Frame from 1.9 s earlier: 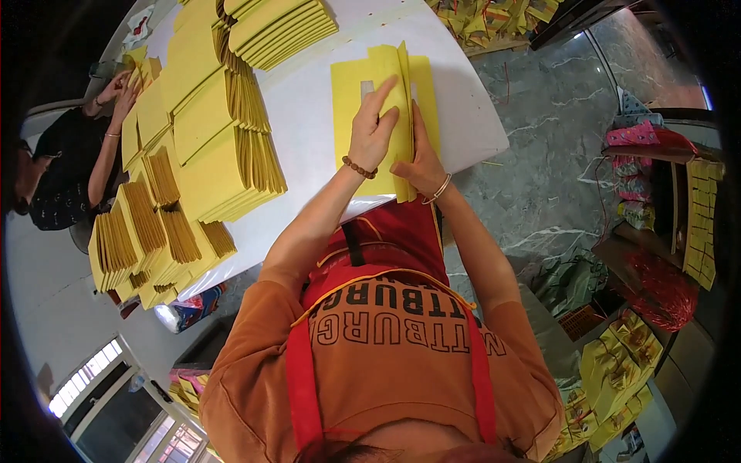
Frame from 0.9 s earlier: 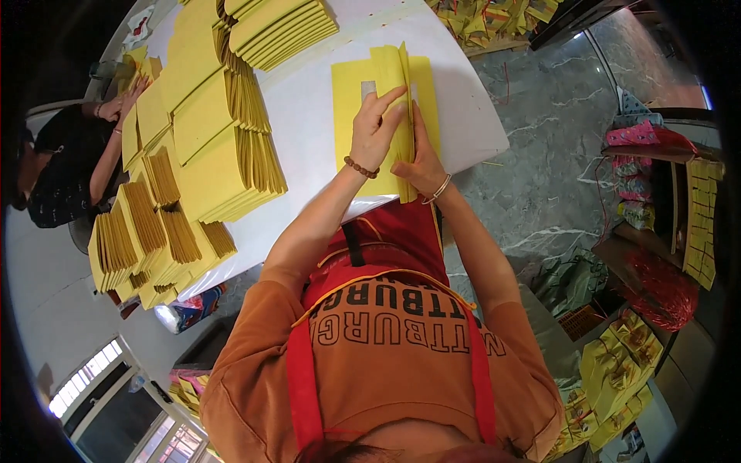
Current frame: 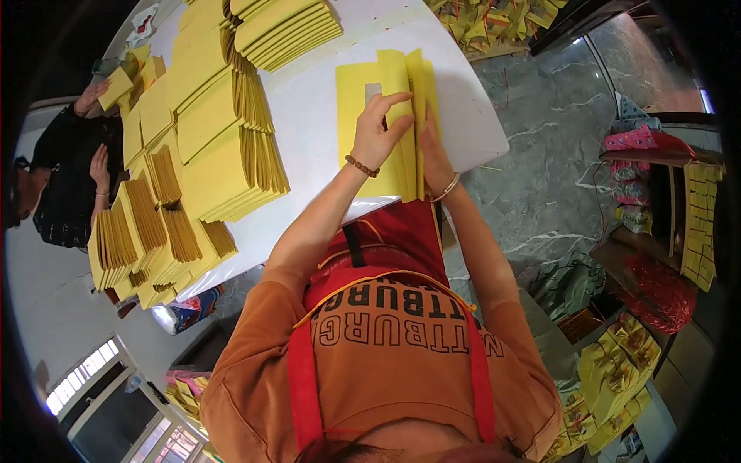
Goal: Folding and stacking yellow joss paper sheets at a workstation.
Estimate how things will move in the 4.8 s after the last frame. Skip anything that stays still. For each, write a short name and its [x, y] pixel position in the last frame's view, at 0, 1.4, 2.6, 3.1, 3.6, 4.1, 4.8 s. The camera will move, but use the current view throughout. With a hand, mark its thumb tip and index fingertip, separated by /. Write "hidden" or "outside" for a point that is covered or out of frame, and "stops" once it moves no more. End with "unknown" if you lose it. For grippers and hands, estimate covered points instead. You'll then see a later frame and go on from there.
bunch of yellow joss paper sheets with silver foil: [404, 119] [412, 109] [398, 138] [396, 128] stops
left hand: [404, 120]/[405, 93] [365, 99]/[346, 66] [364, 165]/[368, 146] [357, 139]/[335, 111] [357, 138]/[346, 111] [399, 138]/[409, 113] [383, 132]/[383, 102]
right hand: [412, 131]/[426, 98] [440, 122]/[445, 100] [440, 168]/[436, 156] [437, 137]/[442, 122] [439, 138]/[441, 123] [438, 136]/[440, 120] [387, 183]/[397, 147]

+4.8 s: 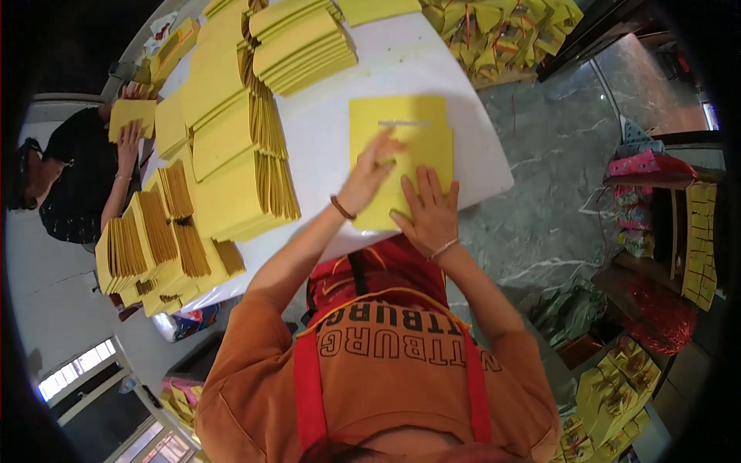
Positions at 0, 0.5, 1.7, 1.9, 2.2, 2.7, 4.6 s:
bunch of yellow joss paper sheets with silver foil: [405, 160] [407, 159] [386, 4] [387, 2] [384, 8] [384, 6] [380, 12]
left hand: [395, 166]/[397, 136] [404, 175]/[403, 140] [381, 6]/outside [384, 10]/outside [395, 23]/[396, 6] [393, 23]/[397, 7] [414, 23]/[392, 6]
right hand: [396, 214]/[407, 180] [401, 210]/[409, 176] [468, 164]/[473, 151] [469, 165]/[473, 152] [467, 165]/[473, 152] [467, 168]/[473, 155] [465, 172]/[474, 155]

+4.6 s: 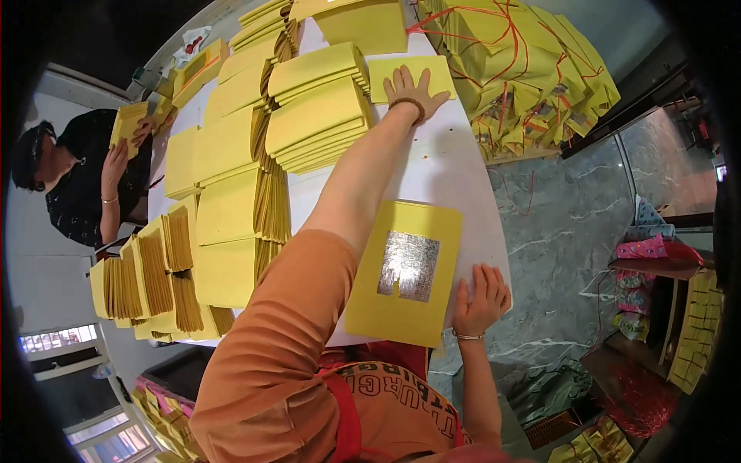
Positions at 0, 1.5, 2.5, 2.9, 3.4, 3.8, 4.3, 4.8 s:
left hand: [445, 99]/[425, 73] [412, 268]/[419, 262] [397, 251]/[411, 252] [403, 253]/[414, 249] [405, 266]/[414, 244] [398, 257]/[406, 249] [410, 268]/[405, 230] [407, 267]/[407, 238]
right hand: [466, 283]/[479, 267] [435, 295]/[452, 274] [419, 274]/[420, 251] [397, 291]/[417, 254] [384, 310]/[417, 255] stops

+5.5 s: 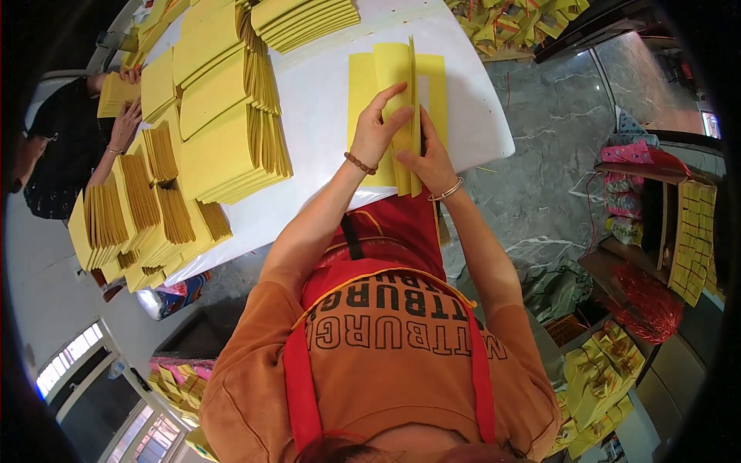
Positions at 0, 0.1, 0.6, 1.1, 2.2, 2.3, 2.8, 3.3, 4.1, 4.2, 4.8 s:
left hand: [409, 109]/[406, 86] [406, 109]/[404, 88] [401, 112]/[405, 86] [409, 112]/[407, 91] [408, 112]/[407, 94] [406, 112]/[407, 97] [394, 109]/[396, 88] [409, 113]/[409, 97] [407, 108]/[409, 97] [410, 107]/[412, 98] [397, 102]/[395, 82]

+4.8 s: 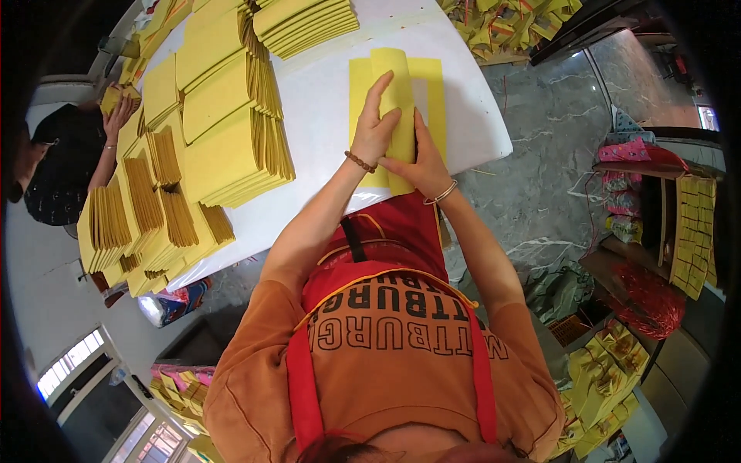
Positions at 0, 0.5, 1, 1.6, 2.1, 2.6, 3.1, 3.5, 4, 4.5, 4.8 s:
bunch of yellow joss paper sheets with silver foil: [397, 116] [396, 117] [401, 119] [403, 119] [405, 119] [408, 118] [407, 118] [403, 119] [416, 119] [398, 102] [404, 100]
left hand: [397, 105]/[394, 86] [406, 116]/[412, 95] [419, 109]/[415, 99] [417, 108]/[415, 100] [406, 108]/[408, 110] [407, 107]/[409, 91] [414, 111]/[411, 98] [407, 113]/[406, 115] [397, 99]/[393, 79] [363, 82]/[360, 55] [342, 94]/[339, 80]
right hand: [383, 162]/[414, 108] [424, 145]/[456, 114] [410, 160]/[435, 126] [418, 152]/[434, 124] [430, 144]/[439, 124] [414, 151]/[431, 125] [416, 150]/[430, 125] [433, 133]/[459, 102] [415, 128]/[417, 104] [446, 136]/[432, 95] [470, 134]/[480, 92]

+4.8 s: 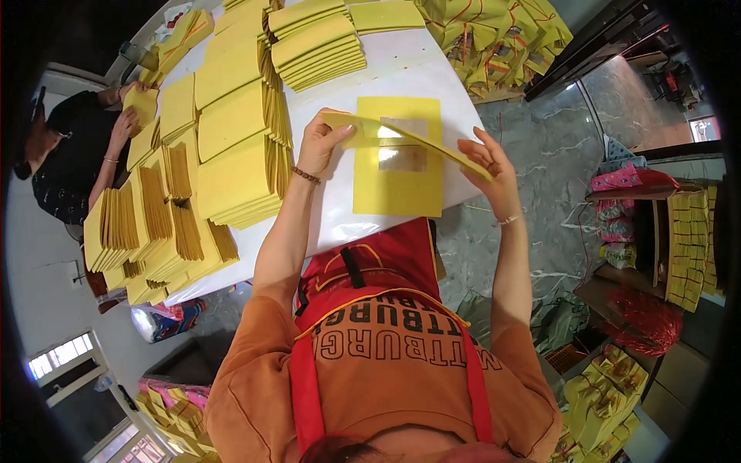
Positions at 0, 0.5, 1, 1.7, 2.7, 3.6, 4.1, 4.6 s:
bunch of yellow joss paper sheets with silver foil: [405, 137] [410, 122] [434, 109] [415, 162] [405, 153] [400, 152] stops
left hand: [350, 129]/[347, 116] [377, 138]/[366, 99] [369, 138]/[356, 97] [385, 193]/[394, 179] [371, 163]/[367, 160] [366, 159]/[348, 133] [378, 150]/[365, 121] [416, 168]/[418, 139]
right hand: [464, 168]/[473, 129] [450, 155]/[457, 128] [466, 144]/[465, 133] [460, 191]/[471, 166] [438, 167]/[444, 153] [427, 165]/[438, 151] [422, 165]/[438, 149] [426, 171]/[440, 153]

